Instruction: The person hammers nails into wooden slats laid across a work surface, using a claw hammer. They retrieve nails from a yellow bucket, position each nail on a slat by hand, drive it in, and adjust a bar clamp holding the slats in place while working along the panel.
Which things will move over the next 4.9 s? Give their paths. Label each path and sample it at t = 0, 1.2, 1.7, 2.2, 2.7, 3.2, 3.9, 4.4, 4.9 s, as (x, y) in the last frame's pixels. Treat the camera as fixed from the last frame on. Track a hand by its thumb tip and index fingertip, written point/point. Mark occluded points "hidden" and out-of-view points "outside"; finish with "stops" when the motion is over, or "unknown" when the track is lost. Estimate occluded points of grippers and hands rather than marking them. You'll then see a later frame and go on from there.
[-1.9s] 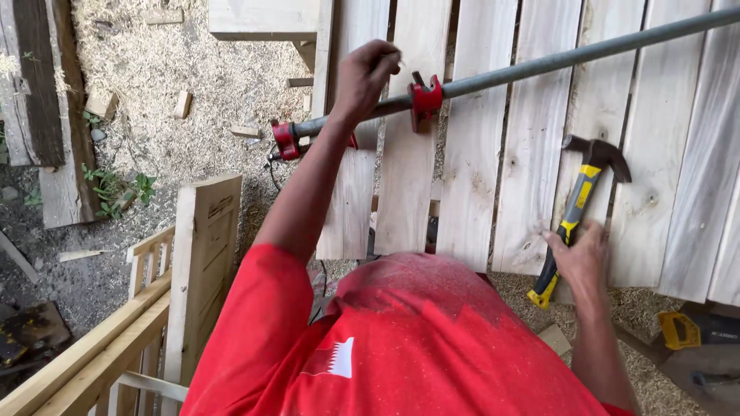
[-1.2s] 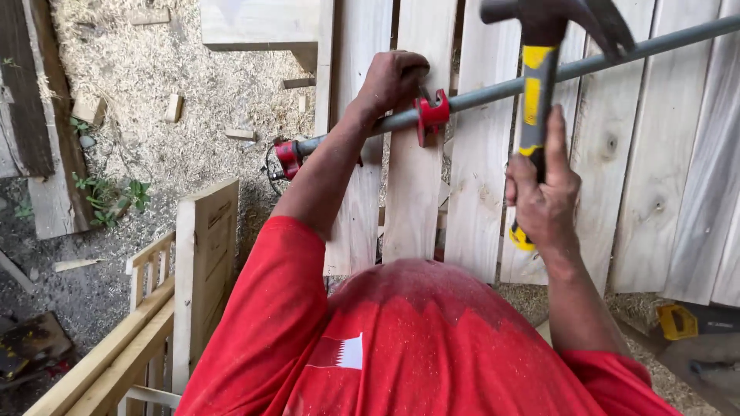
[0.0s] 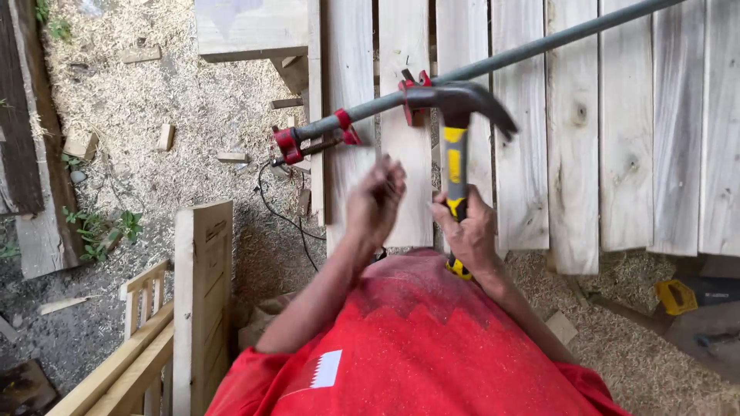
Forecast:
claw hammer with yellow and black handle: (456, 168) (446, 241) (474, 240) (479, 245) (465, 235) (490, 234) (485, 249) (571, 283) (574, 310)
handful of nails: (391, 185) (408, 265) hidden hidden hidden hidden hidden hidden hidden
small steel nail: hidden (426, 242) (407, 210) (404, 197) (405, 192) (409, 197) stops
left hand: (374, 166)/(383, 150) (400, 250)/(404, 238) (406, 216)/(408, 210) (404, 205)/(403, 197) (406, 204)/(405, 195) (402, 246)/(407, 261) (412, 235)/(407, 262) stops
right hand: (437, 201)/(448, 196) (431, 255)/(442, 249) (449, 253)/(461, 247) (470, 262)/(477, 252) (465, 253)/(479, 249) (491, 250)/(495, 256) (488, 273)/(481, 272) (521, 293)/(503, 282) (515, 308)/(492, 285)

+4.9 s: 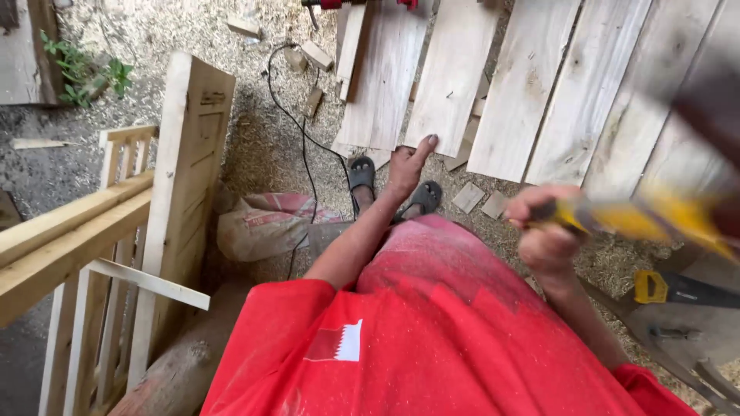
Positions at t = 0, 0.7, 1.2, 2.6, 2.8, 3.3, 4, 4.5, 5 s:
claw hammer with yellow and black handle: (636, 220) (716, 163) outside outside outside (577, 58) (479, 104) (472, 77) (463, 66)
left hand: (433, 138)/(420, 168) (434, 138)/(418, 169) (435, 143)/(436, 144) (428, 136)/(421, 151) (431, 143)/(425, 158) (429, 169)/(424, 175) (406, 122)/(400, 120) (401, 120)/(397, 117) (396, 118)/(392, 114)
right hand: (546, 218)/(520, 196) (634, 211)/(591, 195) (600, 26)/(605, 22) outside outside (553, 63)/(546, 77) (454, 64)/(475, 25) (436, 60)/(443, 12) (431, 65)/(424, 29)

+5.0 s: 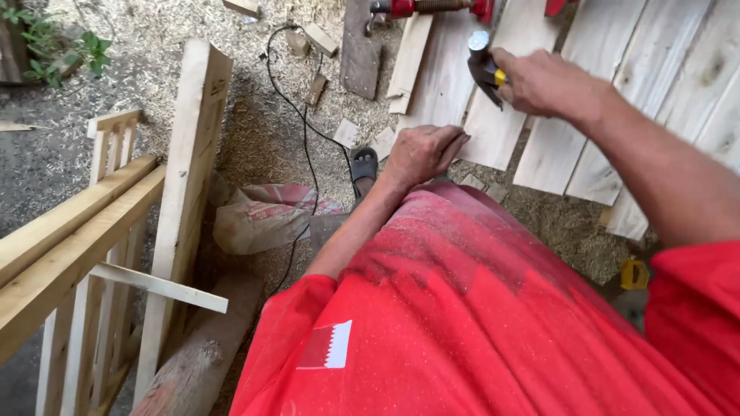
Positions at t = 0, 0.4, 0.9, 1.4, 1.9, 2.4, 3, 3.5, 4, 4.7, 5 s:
claw hammer with yellow and black handle: (532, 92) (555, 105) (561, 135) (593, 78) (572, 27) (615, 71) (633, 112) (597, 184) (634, 211) (537, 151) (548, 148)
left hand: (461, 141)/(455, 136) (463, 144)/(458, 139) (459, 141)/(456, 135) (483, 164)/(468, 141) (484, 167)/(469, 148) (483, 165)/(469, 146) (478, 166)/(467, 145) (437, 195)/(425, 191) (411, 201)/(401, 200) (400, 198)/(394, 197) (399, 195)/(391, 196)
right hand: (498, 89)/(492, 51) (500, 93)/(497, 65) (508, 111)/(504, 77) (545, 91)/(550, 61) (534, 43)/(508, 40) (537, 66)/(512, 52) (570, 110)/(574, 72) (573, 189)/(570, 187) (587, 191)/(585, 182) (518, 166)/(523, 168) (525, 163)/(532, 170)

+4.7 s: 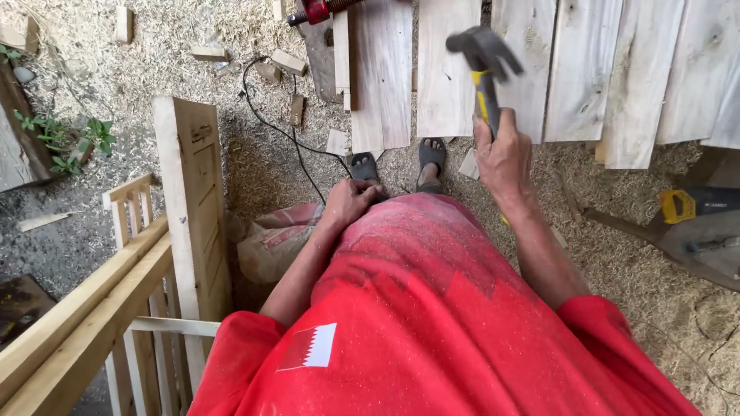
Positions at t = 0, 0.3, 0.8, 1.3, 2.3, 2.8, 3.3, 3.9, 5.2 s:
claw hammer with yellow and black handle: (487, 102) (497, 95) (551, 109) (685, 65) (735, 29) (735, 29) (691, 51) (710, 43) outside
pipe clamp with red jaws: (324, 9) (324, 9) (324, 9) (324, 9) outside outside hidden hidden hidden
left hand: (380, 188)/(376, 188) (379, 185)/(374, 188) (394, 185)/(401, 181) (335, 85)/(343, 76) outside outside unknown
right hand: (480, 122)/(488, 123) (486, 118)/(498, 123) (534, 121)/(532, 131) (660, 88)/(670, 81) outside outside (684, 133)/(732, 103) (663, 78)/(692, 46) (723, 114)/(738, 100)

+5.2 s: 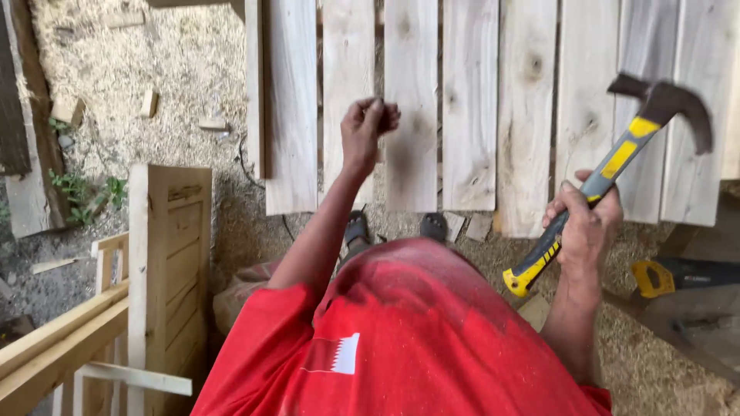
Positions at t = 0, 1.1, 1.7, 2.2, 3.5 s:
claw hammer with yellow and black handle: (609, 168) (453, 7) (474, 66) (605, 238) outside
left hand: (376, 97)/(382, 96) (413, 7)/(409, 6) (353, 81)/(398, 64) (377, 227)/(379, 216) (634, 155)/(593, 121)
right hand: (567, 185)/(580, 173) (461, 62)/(469, 74) (448, 130)/(458, 126) (566, 245)/(571, 259) outside

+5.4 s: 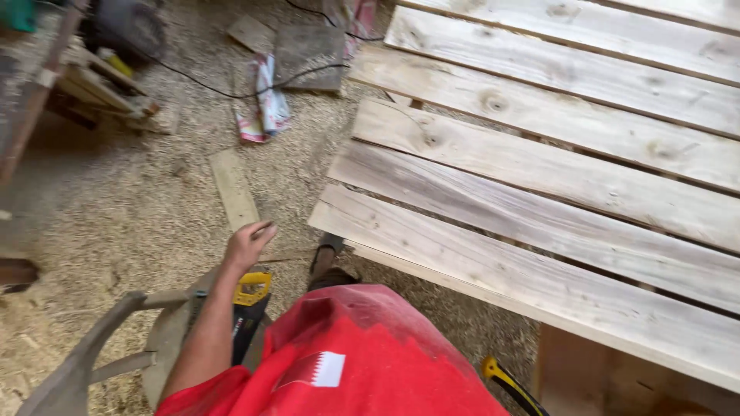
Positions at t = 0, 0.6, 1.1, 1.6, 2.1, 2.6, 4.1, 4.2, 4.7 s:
claw hammer with yellow and black handle: hidden (462, 359) (462, 359) (462, 359) outside outside (370, 181) (367, 176) (404, 176)
handful of nails: hidden (458, 249) (396, 246) (384, 232) (370, 218) hidden hidden hidden hidden
small steel nail: hidden hidden (415, 217) (408, 226) (402, 235) (402, 235) hidden hidden hidden
left hand: (274, 229)/(269, 221) (457, 212)/(484, 232) (411, 216)/(417, 229) (407, 246)/(408, 254) (390, 199)/(396, 197) (390, 164)/(391, 166) (364, 177)/(393, 190) (357, 175)/(385, 193) (361, 173)/(359, 184)

